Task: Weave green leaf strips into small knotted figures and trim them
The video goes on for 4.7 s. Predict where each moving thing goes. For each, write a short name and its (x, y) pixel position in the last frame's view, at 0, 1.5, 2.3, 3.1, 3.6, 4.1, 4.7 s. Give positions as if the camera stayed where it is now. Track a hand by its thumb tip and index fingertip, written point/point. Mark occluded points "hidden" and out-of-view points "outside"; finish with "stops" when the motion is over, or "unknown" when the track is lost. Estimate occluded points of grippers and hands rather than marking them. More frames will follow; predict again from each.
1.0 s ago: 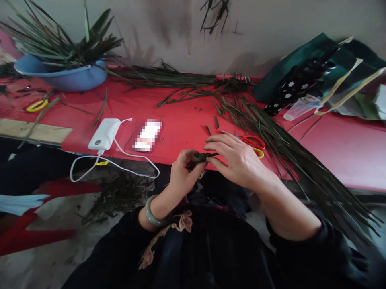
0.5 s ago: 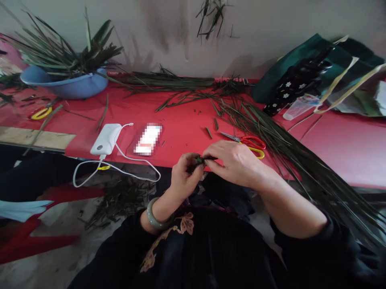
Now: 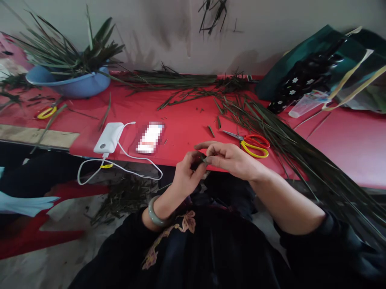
right hand: (205, 159)/(208, 163) (215, 164)/(203, 160) (216, 162)/(212, 163) (211, 160)/(208, 161) (217, 159)/(213, 160) (245, 143)/(225, 143) (213, 154)/(206, 153)

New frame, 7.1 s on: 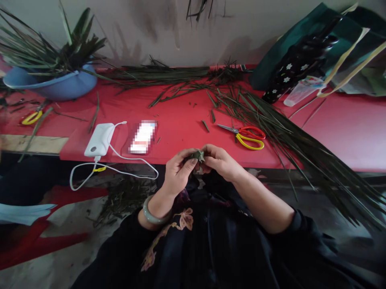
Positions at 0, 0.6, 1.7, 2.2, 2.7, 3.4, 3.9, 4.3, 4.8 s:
woven green leaf figure: (198, 156) (192, 153) (191, 156) (199, 135) (197, 135) (200, 136) (200, 135) (201, 137) (198, 144)
left hand: (196, 160)/(196, 152) (191, 158)/(190, 147) (195, 156)/(192, 151) (193, 139)/(200, 139) (198, 136)/(194, 131) (200, 135)/(195, 134) (197, 134)/(195, 136) (198, 135)/(194, 132) (200, 141)/(199, 142)
right hand: (201, 159)/(199, 157) (212, 151)/(209, 146) (200, 154)/(198, 156) (205, 131)/(201, 131) (203, 131)/(198, 129) (209, 131)/(203, 130) (207, 130)/(203, 125) (199, 131)/(197, 128) (201, 137)/(199, 136)

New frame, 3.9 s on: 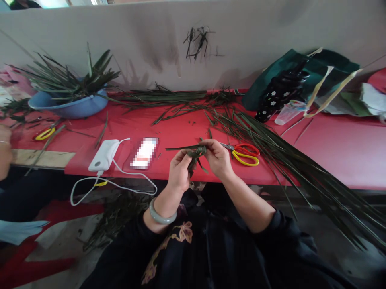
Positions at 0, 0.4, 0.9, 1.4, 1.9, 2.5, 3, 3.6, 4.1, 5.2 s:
woven green leaf figure: (197, 153) (197, 154) (194, 161) (192, 171) (193, 172) (190, 166) (189, 163) (193, 164) (191, 165) (194, 162)
left hand: (193, 152)/(192, 154) (194, 154)/(191, 150) (196, 158)/(195, 159) (197, 168)/(197, 168) (194, 169)/(195, 169) (193, 159)/(191, 162) (195, 162)/(192, 154) (195, 167)/(192, 157) (191, 167)/(190, 158) (192, 168)/(188, 162)
right hand: (202, 149)/(199, 144) (195, 150)/(194, 146) (197, 155)/(196, 153) (187, 173)/(182, 176) (190, 167)/(188, 172) (192, 161)/(187, 162) (192, 161)/(191, 162) (197, 175)/(189, 174) (192, 175)/(189, 176) (200, 169)/(201, 160)

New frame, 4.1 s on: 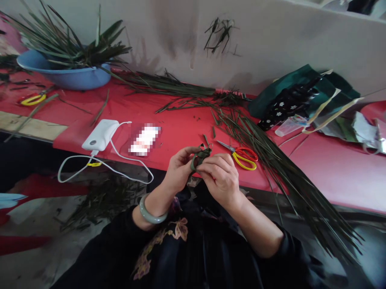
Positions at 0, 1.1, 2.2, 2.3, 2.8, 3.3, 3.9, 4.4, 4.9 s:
woven green leaf figure: (200, 158) (204, 156) (212, 170) (211, 170) (203, 165) (204, 161) (203, 160) (204, 164) (208, 169)
left hand: (201, 161)/(199, 152) (203, 162)/(197, 155) (212, 175)/(208, 162) (213, 179)/(210, 164) (210, 171)/(204, 159) (209, 164)/(209, 161) (205, 162)/(203, 158) (209, 169)/(204, 161) (215, 176)/(209, 168)
right hand: (199, 168)/(196, 169) (209, 164)/(213, 155) (211, 154)/(213, 157) (211, 153)/(212, 155) (218, 147)/(218, 150) (216, 159)/(216, 151) (212, 164)/(209, 162) (220, 164)/(219, 164) (225, 158)/(225, 158)

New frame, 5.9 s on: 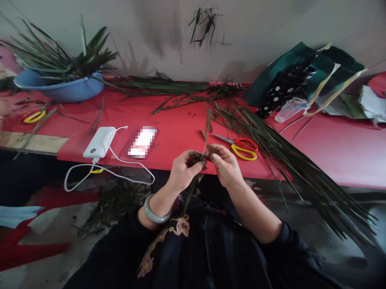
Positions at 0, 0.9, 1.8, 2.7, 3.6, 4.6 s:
woven green leaf figure: (200, 160) (202, 159) (197, 153) (194, 151) (195, 154) (196, 154)
left hand: (207, 162)/(200, 158) (208, 165)/(203, 160) (197, 151)/(198, 146) (199, 154)/(197, 146) (194, 148)/(193, 149) (201, 160)/(202, 156)
right hand: (214, 150)/(213, 146) (210, 147)/(211, 149) (206, 142)/(206, 144) (205, 156)/(197, 150) (198, 154)/(195, 151) (204, 159)/(198, 155)

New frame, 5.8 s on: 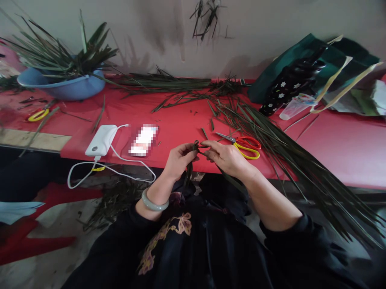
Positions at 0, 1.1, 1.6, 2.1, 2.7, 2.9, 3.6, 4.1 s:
right hand: (206, 152)/(200, 146) (199, 152)/(198, 149) (202, 150)/(201, 155) (203, 150)/(202, 154) (201, 148)/(197, 151) stops

